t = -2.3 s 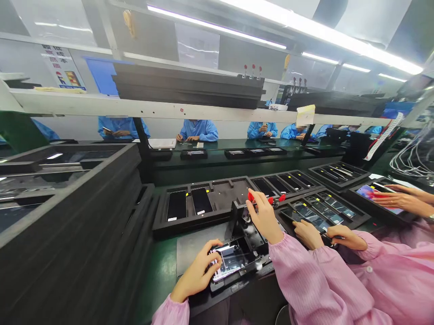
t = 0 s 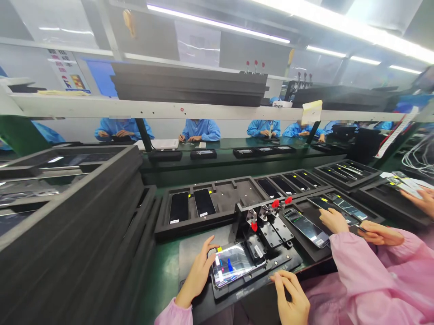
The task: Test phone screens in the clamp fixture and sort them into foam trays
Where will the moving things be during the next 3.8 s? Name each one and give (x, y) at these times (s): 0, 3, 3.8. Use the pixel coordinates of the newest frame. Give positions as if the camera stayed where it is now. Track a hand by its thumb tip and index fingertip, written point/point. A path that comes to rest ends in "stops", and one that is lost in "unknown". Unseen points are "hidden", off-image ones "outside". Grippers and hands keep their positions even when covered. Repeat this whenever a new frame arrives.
phone screen with yellow tab: (232, 265) hidden (224, 244)
left hand: (213, 251)/(214, 237) (193, 236)/(192, 228) (167, 233)/(170, 230)
right hand: (277, 278)/(272, 278) (240, 142)/(239, 149) (206, 204)/(200, 199)

